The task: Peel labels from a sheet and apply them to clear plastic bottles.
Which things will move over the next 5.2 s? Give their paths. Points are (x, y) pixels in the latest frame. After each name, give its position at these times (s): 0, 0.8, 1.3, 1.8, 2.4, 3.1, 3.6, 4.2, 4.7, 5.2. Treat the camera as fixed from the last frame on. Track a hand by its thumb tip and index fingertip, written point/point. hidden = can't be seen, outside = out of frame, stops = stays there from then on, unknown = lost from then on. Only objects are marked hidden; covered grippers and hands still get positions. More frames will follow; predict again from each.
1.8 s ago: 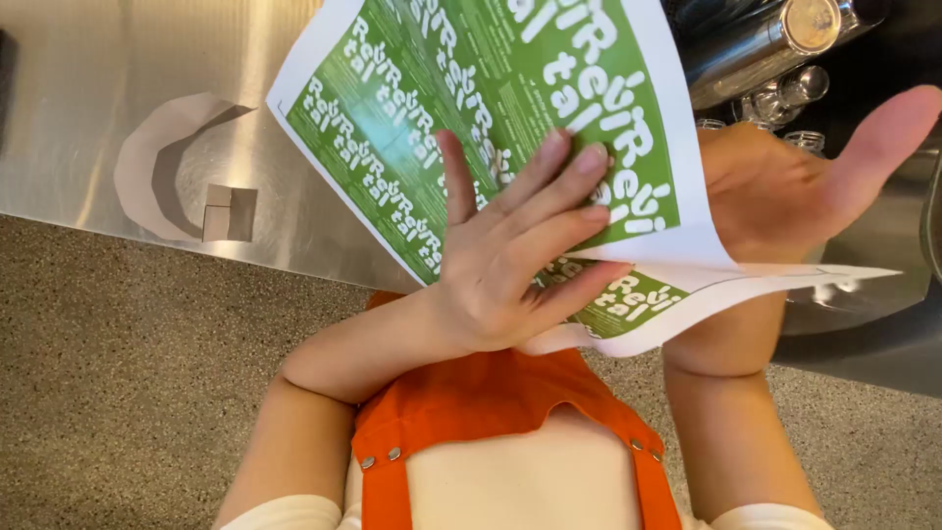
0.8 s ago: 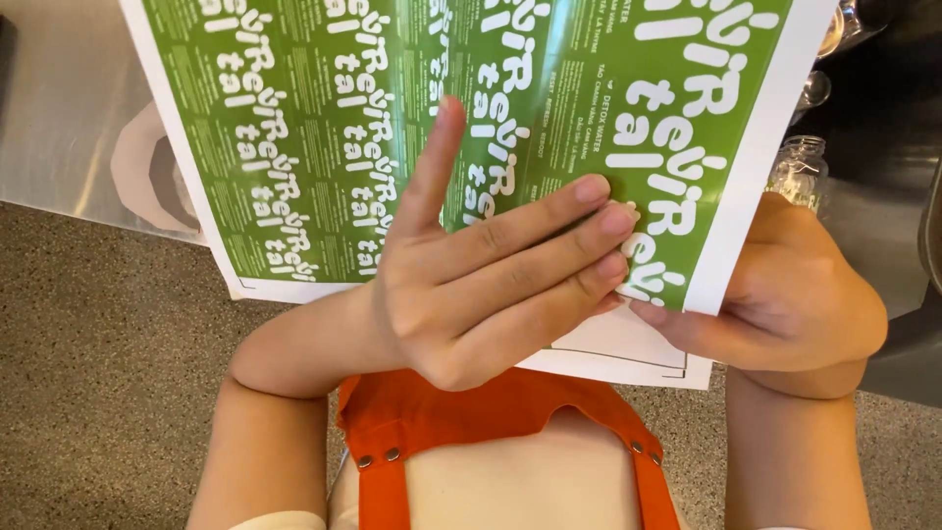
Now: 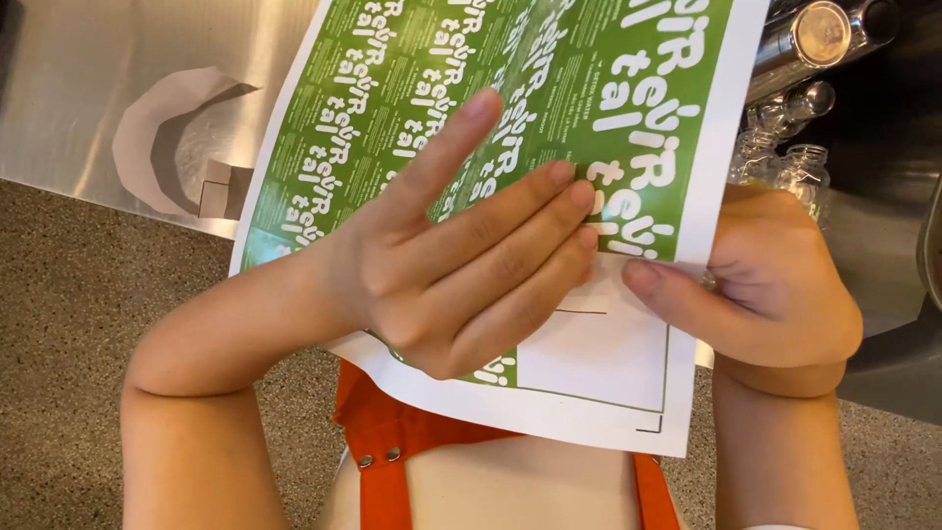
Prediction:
sheet of green labels: (508, 162) (523, 138) (507, 144) (433, 182) (486, 159) (451, 150) (441, 149) (440, 153) stops
left hand: (544, 259)/(562, 218) (526, 245)/(449, 76) (468, 201)/(417, 65) (436, 233)/(399, 80) (573, 253)/(454, 79) (569, 222)/(482, 65) (585, 224)/(487, 54) (583, 215)/(490, 51) (580, 210)/(500, 47) (539, 225)/(513, 116)
right hand: (628, 271)/(624, 254) (637, 261)/(606, 194) (637, 293)/(639, 171) (535, 325)/(492, 278) (633, 225)/(616, 209) (591, 231)/(586, 213) (594, 213)/(571, 196) (600, 201)/(565, 183) (607, 199)/(572, 179) (646, 156)/(679, 60)

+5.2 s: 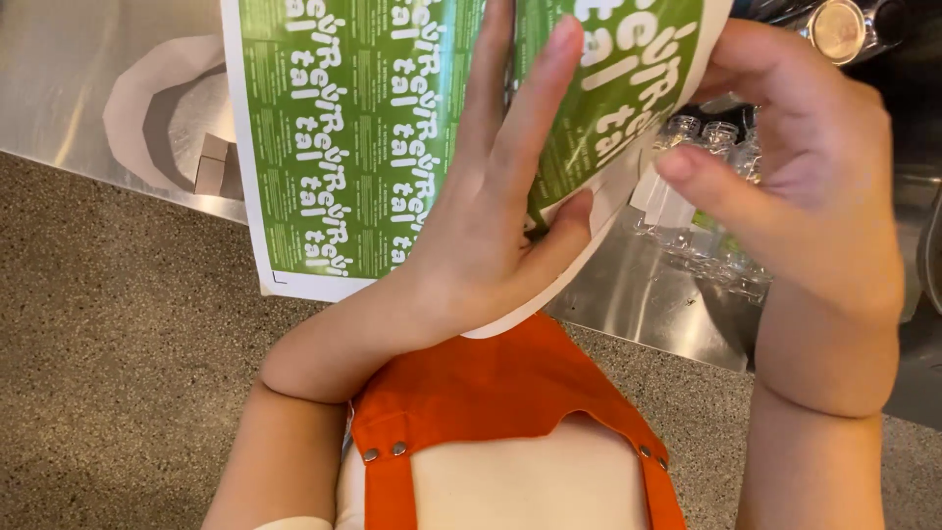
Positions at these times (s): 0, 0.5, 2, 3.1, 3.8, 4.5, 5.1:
sheet of green labels: (456, 140) (492, 149) (563, 210) (539, 188) (644, 128) (605, 95) (599, 97)
green Revital label: hidden hidden hidden hidden (573, 89) (548, 80) (535, 98)
left hand: (551, 214)/(534, 96) (625, 240)/(583, 117) (565, 90)/(524, 92) (551, 60)/(509, 63) (545, 147)/(518, 162) (527, 161)/(518, 171) (531, 161)/(523, 171)
right hand: (671, 143)/(711, 39) (659, 233)/(652, 195) (686, 81)/(684, 82) (639, 165)/(667, 152) (573, 169)/(583, 146) (555, 153)/(570, 135) (553, 158)/(562, 143)

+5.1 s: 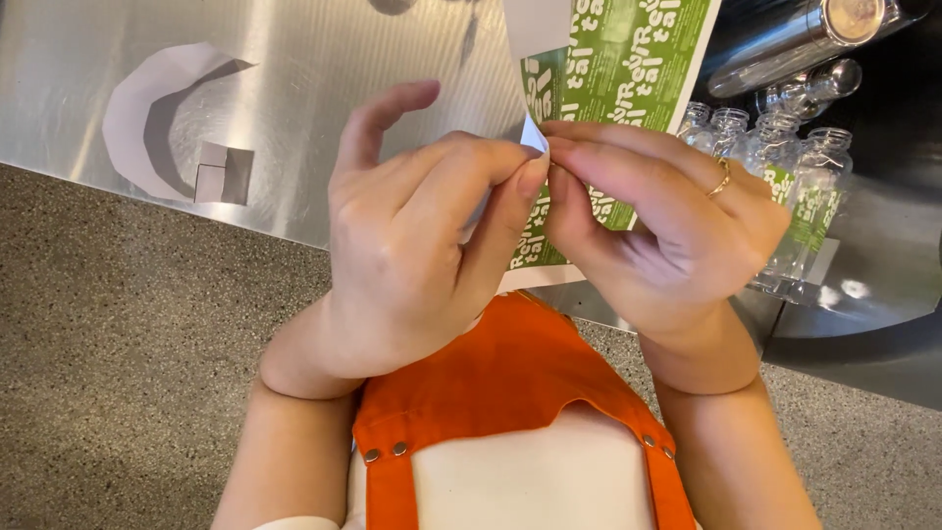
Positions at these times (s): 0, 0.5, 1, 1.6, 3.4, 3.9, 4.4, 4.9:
sheet of green labels: (603, 96) (617, 89) (630, 83) (693, 90) hidden (378, 99) stops
green Revital label: (539, 94) (543, 87) (559, 88) (581, 93) (639, 134) (604, 155) (582, 202) (625, 211)
clear plastic bottle: hidden hidden hidden hidden (583, 160) (583, 160) (583, 160) (532, 169)
left hand: (535, 161)/(526, 172) (523, 155)/(516, 163) (514, 149)/(507, 157) (480, 113)/(477, 128) unknown
right hand: (560, 155)/(568, 140) (536, 171)/(565, 131) (564, 140)/(573, 126) (605, 125)/(617, 127) (657, 178)/(657, 172) (644, 194)/(624, 172) (599, 188)/(612, 193) (641, 203)/(647, 203)

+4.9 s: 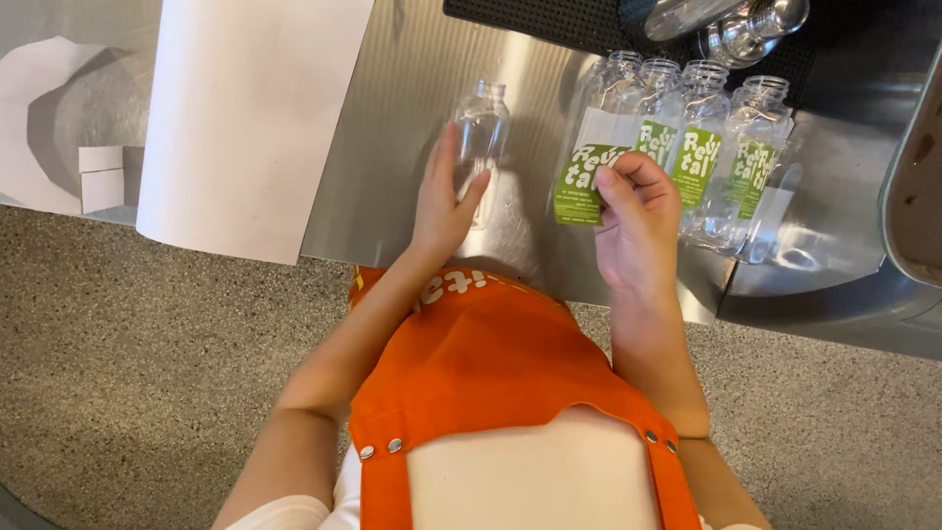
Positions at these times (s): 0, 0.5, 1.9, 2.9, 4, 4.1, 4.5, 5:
green Revital label: (589, 184) (608, 216) (516, 226) (517, 211) (498, 215) (497, 215) (491, 244) (511, 233)
clear plastic bottle: (477, 152) (477, 164) (489, 168) (488, 164) (460, 165) (462, 165) (472, 189) (505, 187)
left hand: (488, 176)/(452, 127) (413, 160)/(491, 111) (436, 176)/(490, 115) (433, 177)/(482, 106) (419, 212)/(427, 125) (418, 210)/(432, 123) (417, 206)/(455, 131) (440, 186)/(497, 127)
right hand: (606, 174)/(613, 173) (633, 195)/(636, 191) (541, 200)/(548, 208) (527, 204)/(554, 201) (496, 171)/(587, 83) (498, 174)/(599, 76) (577, 119)/(647, 41) (510, 236)/(595, 102)

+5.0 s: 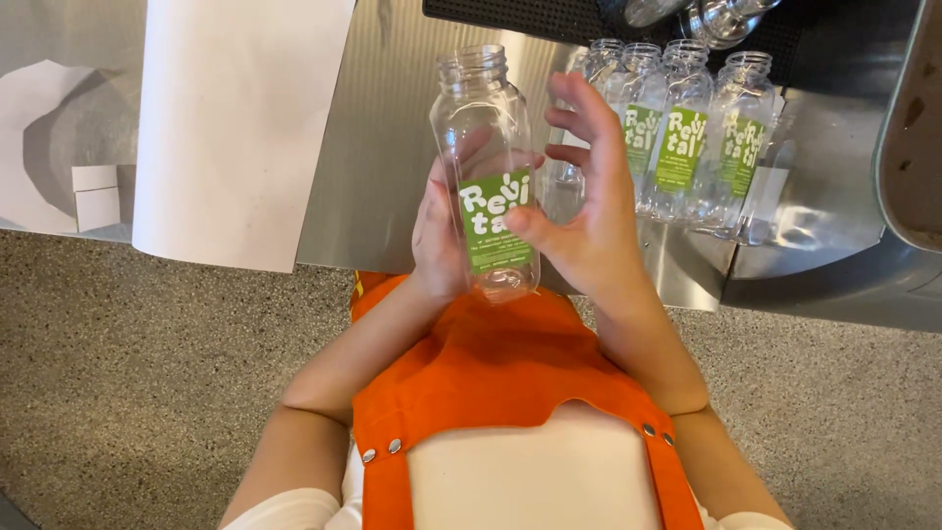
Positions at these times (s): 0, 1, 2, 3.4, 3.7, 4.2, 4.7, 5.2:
sheet of green labels: (238, 130) (238, 130) (238, 130) (238, 130) (238, 130) (238, 130) (238, 130) (351, 83)
green Revital label: (497, 221) (597, 231) (730, 158) (918, 117) stops
clear plastic bottle: (489, 177) (614, 200) (745, 143) (901, 109) stops
clear plastic bottle: hidden hidden hidden outside outside outside (811, 41) (576, 129)
left hand: (429, 182)/(482, 124) (570, 208)/(579, 133) (745, 149)/(738, 91) outside outside outside (700, 183)/(758, 132) (417, 178)/(334, 85)
right hand: (497, 225)/(572, 93) (596, 249)/(653, 208) (861, 263)/(892, 239) outside outside outside (736, 173)/(775, 115) (579, 185)/(605, 154)

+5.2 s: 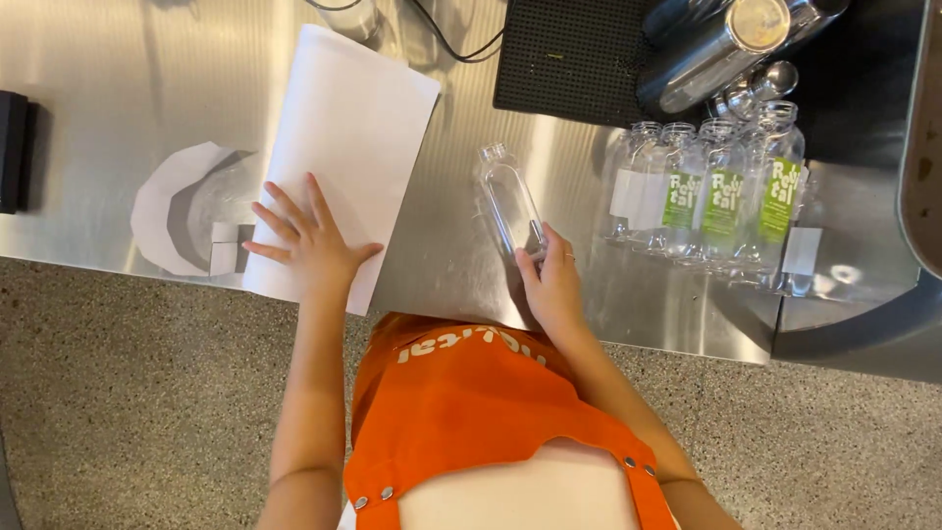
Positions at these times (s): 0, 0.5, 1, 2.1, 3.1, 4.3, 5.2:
sheet of green labels: (341, 169) (336, 171) (361, 189) (424, 157) (379, 207) (356, 213) (345, 217)
left hand: (382, 248)/(306, 176) (315, 215)/(260, 180) (298, 235)/(299, 204) (243, 135)/(258, 127) (321, 251)/(321, 284) (305, 254)/(319, 285) (302, 255)/(321, 285)
right hand: (519, 253)/(546, 226) (522, 250)/(556, 225) (454, 210)/(452, 178) (573, 185)/(561, 166) (349, 301)/(352, 243) (335, 296)/(345, 259) (333, 301)/(353, 256)

